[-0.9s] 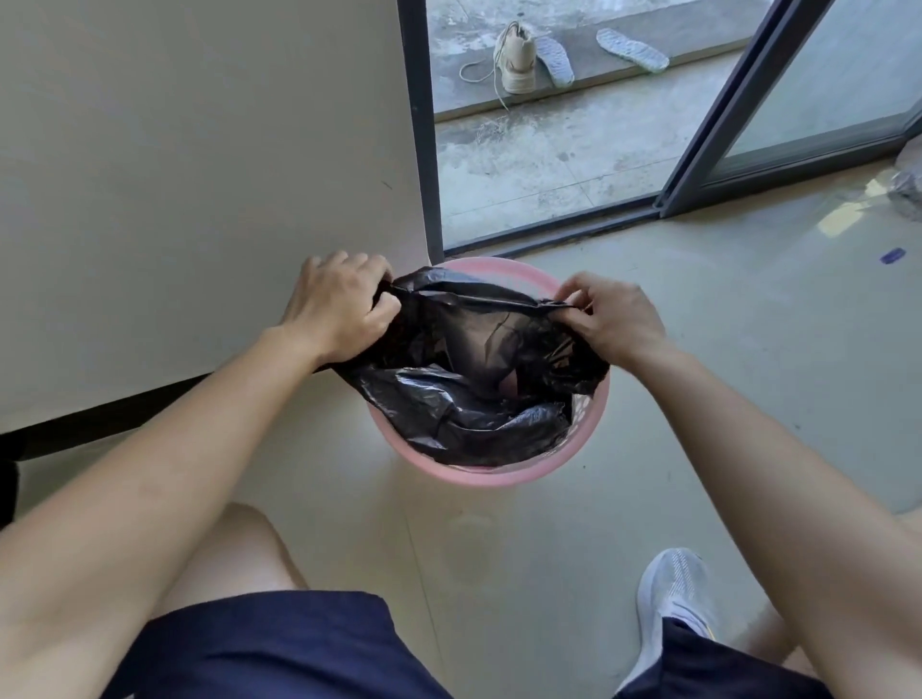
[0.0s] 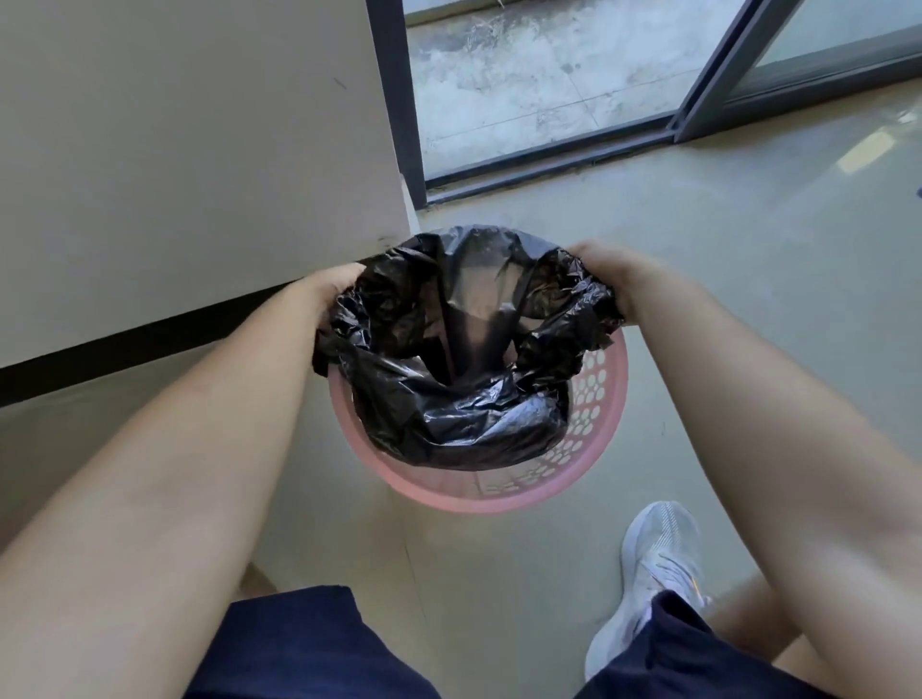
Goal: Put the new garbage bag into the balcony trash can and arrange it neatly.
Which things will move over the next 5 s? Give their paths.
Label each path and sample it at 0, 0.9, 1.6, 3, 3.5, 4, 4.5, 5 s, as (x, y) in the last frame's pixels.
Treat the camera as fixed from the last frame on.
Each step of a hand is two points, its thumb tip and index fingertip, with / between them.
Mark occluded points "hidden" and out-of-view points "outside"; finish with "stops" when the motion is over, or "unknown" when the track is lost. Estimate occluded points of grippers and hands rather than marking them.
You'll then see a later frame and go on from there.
black garbage bag: (467, 346) (481, 224) (456, 252) (456, 273) (456, 274) (412, 297) (405, 295) (401, 288)
pink plastic trash can: (477, 375) (494, 247) (460, 270) (456, 283) (456, 282) (412, 303) (403, 303) (401, 295)
left hand: (382, 296)/(390, 316) (361, 204)/(303, 213) (353, 299)/(334, 292) (346, 366)/(362, 370) (307, 328)/(315, 330) (278, 317)/(266, 281) (275, 330)/(230, 268) (285, 320)/(243, 256)
right hand: (548, 272)/(543, 290) (603, 272)/(621, 263) (547, 226)/(580, 241) (565, 347)/(561, 327) (567, 341)/(562, 334) (520, 300)/(533, 244) (426, 324)/(414, 304) (485, 303)/(497, 221)

